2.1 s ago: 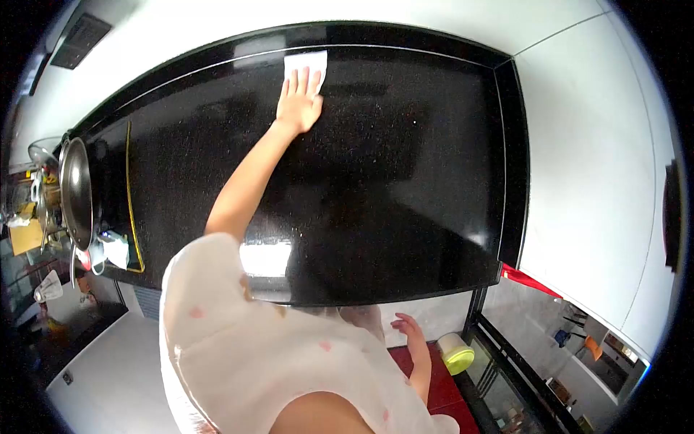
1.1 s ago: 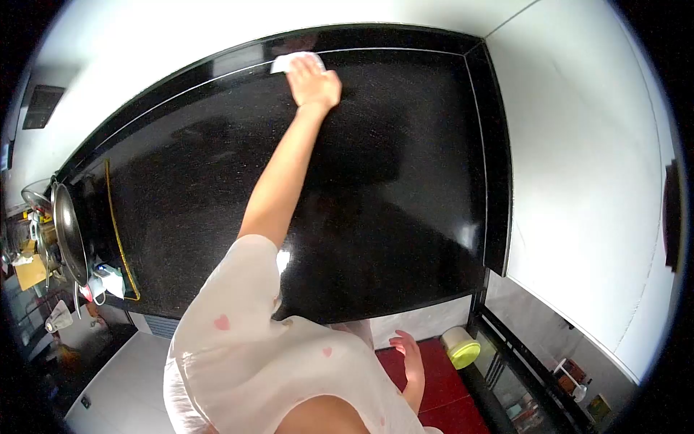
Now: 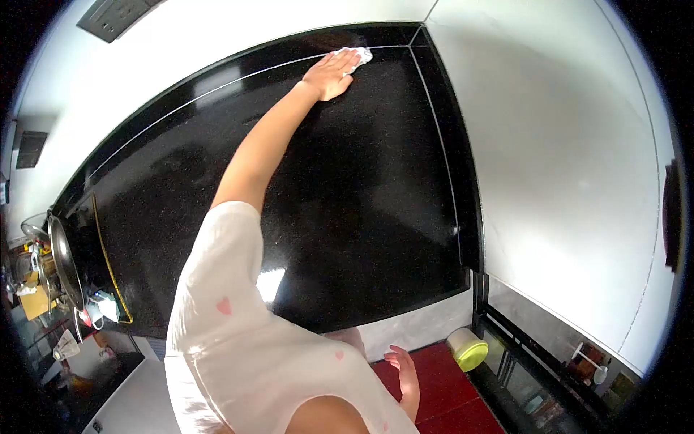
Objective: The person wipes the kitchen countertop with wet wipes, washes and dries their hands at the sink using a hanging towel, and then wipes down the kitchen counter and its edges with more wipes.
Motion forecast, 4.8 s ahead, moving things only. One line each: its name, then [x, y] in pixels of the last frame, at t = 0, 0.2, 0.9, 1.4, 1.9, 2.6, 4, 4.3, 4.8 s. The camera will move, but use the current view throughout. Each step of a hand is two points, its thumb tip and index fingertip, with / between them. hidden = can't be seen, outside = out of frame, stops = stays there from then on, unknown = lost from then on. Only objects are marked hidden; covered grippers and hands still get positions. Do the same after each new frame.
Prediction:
white wet wipe: [354, 58] [376, 63] [341, 172] [398, 49] [431, 137] [449, 260] [421, 301] [330, 327] [202, 295]
left hand: [348, 76]/[358, 55] [369, 84]/[384, 66] [333, 201]/[345, 180] [403, 66]/[404, 47] [421, 166]/[438, 144] [429, 273]/[455, 267] [392, 304]/[421, 312] [301, 327]/[329, 336] [206, 315]/[209, 303]
right hand: [399, 351]/[391, 346] [400, 355]/[392, 349] [406, 347]/[397, 340] [420, 350]/[409, 347] [413, 359]/[404, 351] [387, 380]/[381, 369] [363, 391]/[361, 382] [321, 397]/[320, 389] [280, 387]/[278, 379]

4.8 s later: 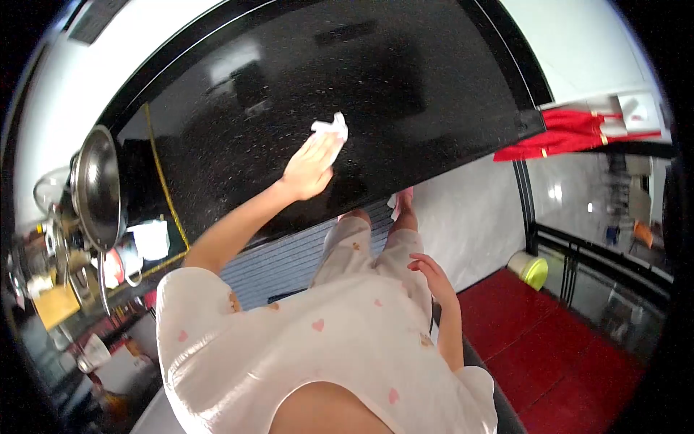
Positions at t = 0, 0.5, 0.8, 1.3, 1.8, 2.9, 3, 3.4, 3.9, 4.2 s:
white wet wipe: [330, 131] [395, 84] [434, 128] [387, 159] [226, 149] [383, 118] [340, 98] [435, 99] [447, 45] [306, 37]
left hand: [328, 167]/[340, 138] [358, 90]/[390, 70] [404, 123]/[435, 105] [359, 159]/[388, 133] [229, 148]/[217, 137] [378, 122]/[383, 109] [345, 109]/[346, 95] [429, 99]/[433, 87] [445, 52]/[447, 50] [312, 45]/[306, 34]
right hand: [420, 264]/[411, 258] [473, 184]/[458, 181] [456, 93]/[428, 96] [402, 179]/[388, 158] [413, 182]/[405, 183] [461, 152]/[454, 154] [465, 147]/[458, 148] [478, 138]/[472, 138] [494, 132]/[488, 133] [497, 129]/[491, 130]

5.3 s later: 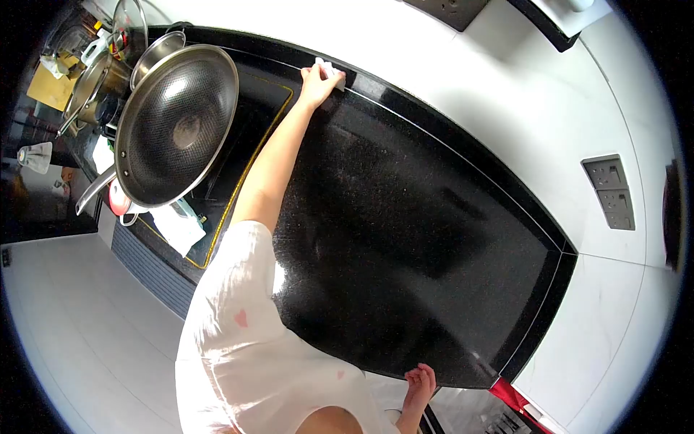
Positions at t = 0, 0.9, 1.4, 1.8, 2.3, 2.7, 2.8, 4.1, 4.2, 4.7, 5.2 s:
white wet wipe: [331, 73] [345, 86] [362, 97] [399, 111] [453, 152] [494, 182] [504, 190] [571, 249] stops
left hand: [346, 75]/[322, 68] [342, 86]/[339, 86] [363, 93]/[356, 93] [397, 109]/[394, 110] [455, 148]/[446, 144] [497, 181]/[487, 176] [507, 191]/[497, 184] [567, 256]/[566, 250] [563, 256]/[562, 250] [568, 259]/[565, 251] [571, 259]/[564, 255]
right hand: [425, 370]/[421, 366] [420, 369]/[418, 363] [421, 368]/[419, 363] [425, 369]/[423, 364] [462, 377]/[459, 373] [474, 383]/[472, 380] [477, 384]/[473, 382] [473, 404]/[471, 401] stops

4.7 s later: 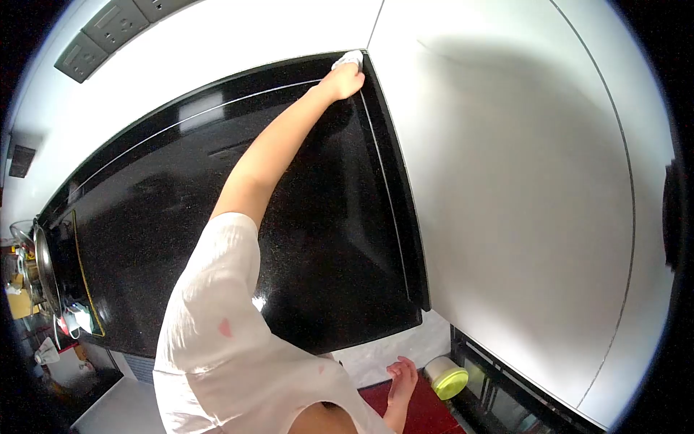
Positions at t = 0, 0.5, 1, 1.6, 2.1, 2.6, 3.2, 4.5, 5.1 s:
white wet wipe: [349, 60] [341, 59] [362, 65] [370, 86] [382, 132] [395, 183] hidden [302, 249] [378, 157]
left hand: [361, 73]/[355, 70] [355, 68]/[346, 75] [358, 77]/[354, 75] [363, 97]/[357, 96] [374, 141]/[365, 135] [385, 190]/[378, 182] [411, 311]/[403, 302] [306, 246]/[303, 234] [377, 160]/[380, 153]
right hand: [402, 363]/[400, 358] [403, 364]/[400, 359] [401, 364]/[398, 359] [396, 371]/[393, 364] [390, 379]/[387, 373] [380, 394]/[377, 388] [369, 403]/[366, 398] [330, 364]/[352, 354] [403, 361]/[401, 354]

